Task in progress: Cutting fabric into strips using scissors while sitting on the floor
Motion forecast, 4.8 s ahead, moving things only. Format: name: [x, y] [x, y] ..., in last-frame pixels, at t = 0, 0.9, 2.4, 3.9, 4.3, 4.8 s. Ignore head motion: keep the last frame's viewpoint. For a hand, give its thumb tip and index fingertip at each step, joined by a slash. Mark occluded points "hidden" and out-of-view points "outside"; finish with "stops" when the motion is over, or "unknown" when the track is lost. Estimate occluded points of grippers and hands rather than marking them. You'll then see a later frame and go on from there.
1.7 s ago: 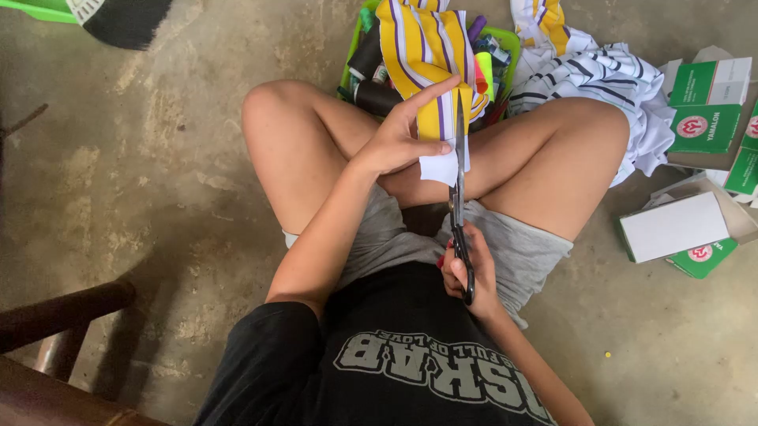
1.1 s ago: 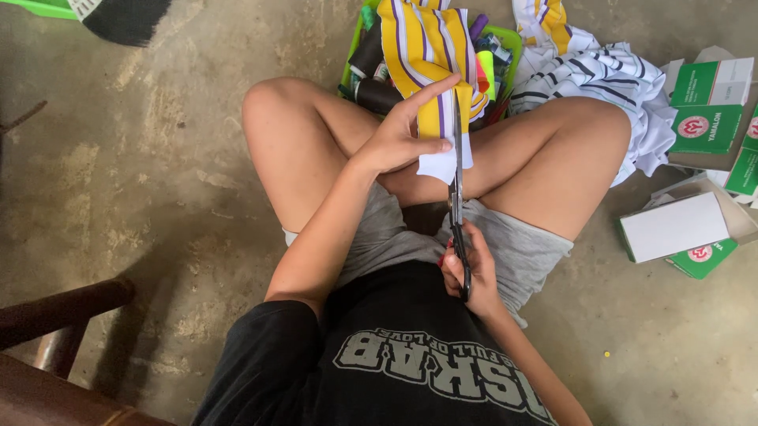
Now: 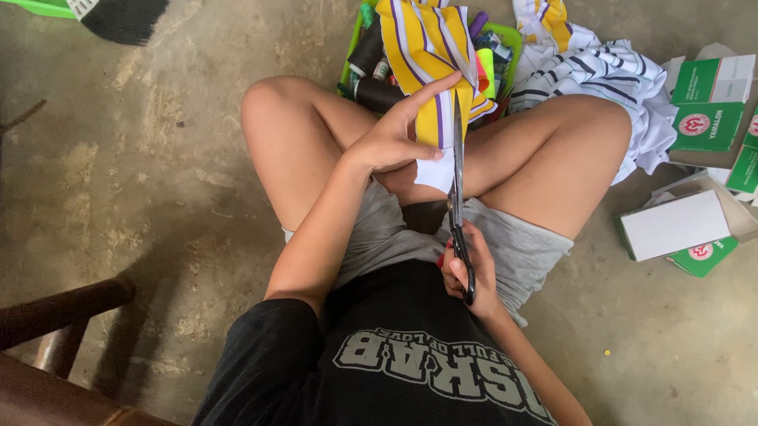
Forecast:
left hand: [438, 156]/[458, 78] [442, 161]/[457, 79] [447, 135]/[451, 79] [454, 155]/[447, 74] [441, 120]/[452, 80] [453, 151]/[452, 73]

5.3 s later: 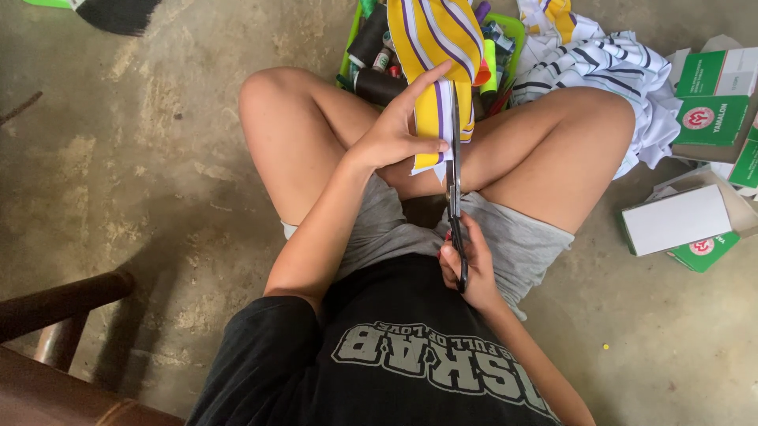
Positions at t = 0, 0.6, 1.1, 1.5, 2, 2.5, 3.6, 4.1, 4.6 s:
large black-handled scissors: [454, 195] [464, 179] [445, 165] [432, 172] [432, 172] [432, 172] [432, 172] [432, 172] [422, 189]
yellow, white and purple striped fabric piece: [438, 64] [406, 54] [415, 66] [415, 65] [417, 61] [420, 57] [417, 47] [376, 58] [414, 65]
left hand: [451, 146]/[449, 65] [416, 120]/[421, 93] [425, 156]/[431, 149] [428, 150]/[433, 147] [424, 140]/[427, 148] [424, 139]/[429, 146] [438, 177]/[428, 161] [436, 176]/[421, 166] [433, 172]/[420, 161]
right hand: [445, 247]/[453, 214] [458, 235]/[481, 199] [426, 219]/[439, 195] [457, 175]/[467, 150] [434, 146]/[423, 140] [477, 142]/[489, 116] [453, 174]/[438, 135] [441, 218]/[423, 201] [443, 125]/[444, 111]

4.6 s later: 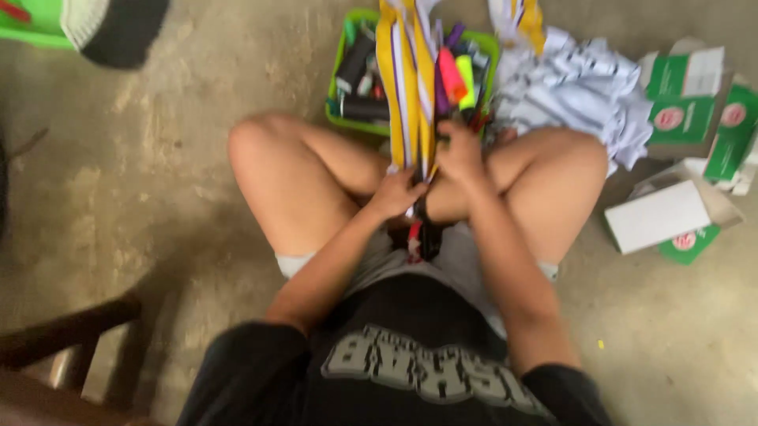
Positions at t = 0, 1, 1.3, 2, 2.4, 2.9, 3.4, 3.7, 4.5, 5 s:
left hand: [430, 183]/[418, 173] [413, 170]/[415, 173] [417, 178]/[419, 179] [421, 172]/[415, 167] [417, 182]/[405, 174] [430, 236]/[426, 233] [455, 287]/[446, 250] [460, 288]/[457, 232] [440, 259]/[446, 222] [459, 297]/[467, 282]
right hand: [439, 138]/[439, 125] [442, 152]/[439, 134] [438, 158]/[437, 145] [516, 161]/[545, 147] [453, 195]/[460, 171] [431, 198]/[429, 190] [399, 227]/[394, 208] [409, 221]/[439, 185] [441, 262]/[448, 224] [453, 235]/[471, 217]

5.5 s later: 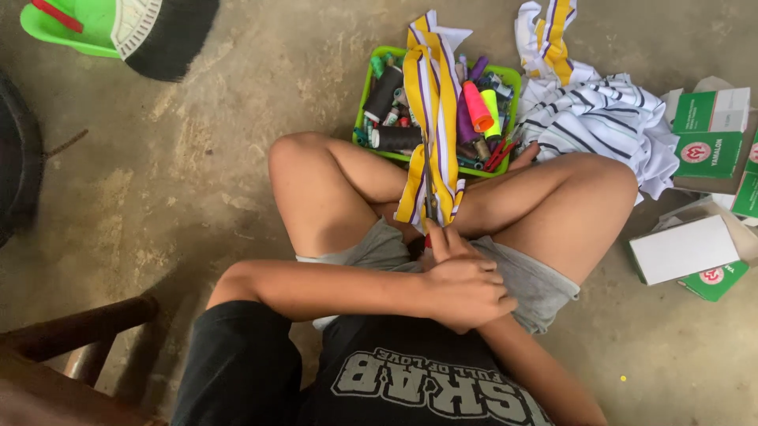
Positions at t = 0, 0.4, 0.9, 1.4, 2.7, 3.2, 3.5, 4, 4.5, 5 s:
left hand: [478, 310]/[495, 305] [481, 313]/[497, 306] [504, 298]/[497, 304] [448, 256]/[501, 226] [467, 272]/[480, 265] [226, 133]/[232, 136] [401, 218]/[395, 216] [421, 230]/[414, 218] [421, 229]/[415, 219] [435, 217]/[428, 208]
right hand: [481, 253]/[486, 264] [430, 265]/[453, 262] [441, 257]/[461, 250] [482, 265]/[495, 256] [432, 242]/[438, 228] [432, 265]/[428, 254] [458, 245]/[459, 225] [425, 260]/[441, 242] [415, 260]/[431, 248] [422, 243]/[435, 225]

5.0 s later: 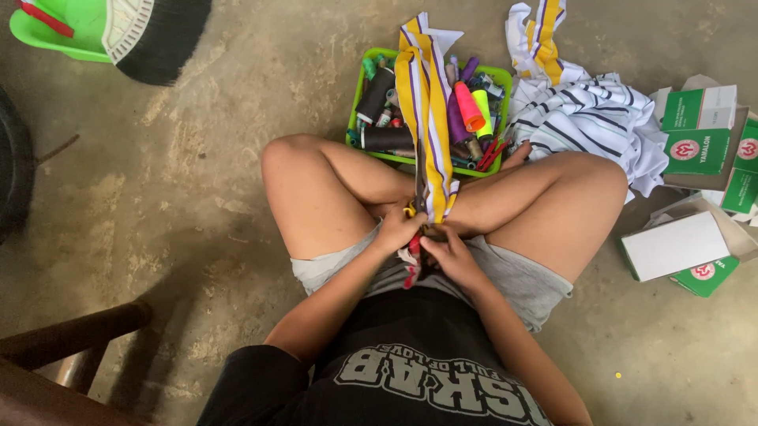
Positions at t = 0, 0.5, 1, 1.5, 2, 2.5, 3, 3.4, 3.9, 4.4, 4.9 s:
large black-handled scissors: [420, 213] [422, 225] [411, 223] [410, 223] [431, 223] [417, 223] [409, 220] [446, 236] [468, 209] [485, 231] [432, 228]
yellow, white and purple striped fabric piece: [425, 122] [424, 126] [422, 130] [421, 128] [422, 127] [426, 125] [421, 123] [420, 140] [437, 155] [437, 170] [437, 163]
left hand: [428, 216]/[421, 207] [416, 190]/[426, 198] [425, 201]/[427, 212] [423, 210]/[418, 216] [429, 207]/[429, 194] [411, 188]/[427, 198] [404, 194]/[419, 211] [378, 172]/[399, 176] [427, 222]/[439, 207] [418, 252]/[419, 254] [423, 272]/[420, 270]
right hand: [415, 242]/[428, 224] [413, 273]/[415, 249] [438, 271]/[440, 244] [420, 260]/[425, 243] [444, 259]/[441, 232] [427, 266]/[426, 248] [420, 277]/[431, 230] [425, 288]/[437, 250] [442, 227]/[446, 214] [461, 258]/[473, 248] [430, 267]/[441, 249]

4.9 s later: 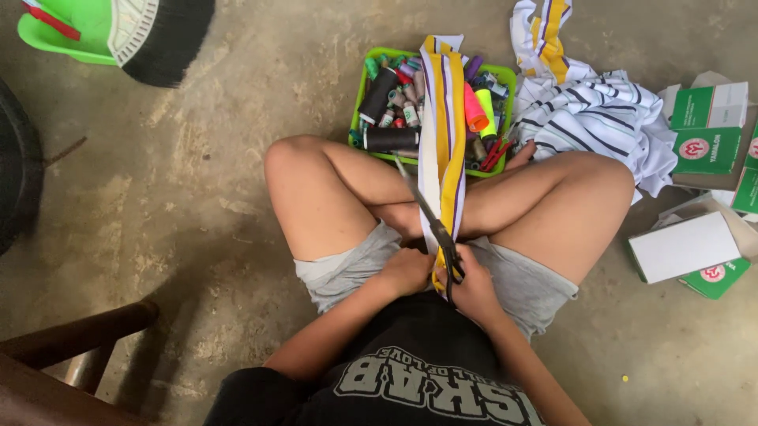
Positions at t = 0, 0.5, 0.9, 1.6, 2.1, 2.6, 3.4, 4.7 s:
large black-handled scissors: [437, 230] [439, 233] [498, 191] [519, 192] [536, 209] [477, 245] [458, 248] [453, 243]
yellow, white and purple striped fabric piece: [442, 163] [436, 171] [438, 154] [453, 167] [445, 154] [438, 153] [449, 116] [446, 117]
left hand: [428, 273]/[424, 271] [414, 252]/[411, 251] [408, 179]/[412, 184] [443, 235]/[443, 232] [424, 210]/[417, 216] [403, 200]/[393, 164] [431, 151]/[431, 123] [430, 162]/[436, 122]
right hand: [435, 269]/[446, 251] [438, 280]/[444, 254] [472, 208]/[479, 198] [492, 216]/[508, 205] [495, 251]/[519, 234] [473, 281]/[464, 262] [483, 304]/[453, 265] [468, 295]/[444, 256]

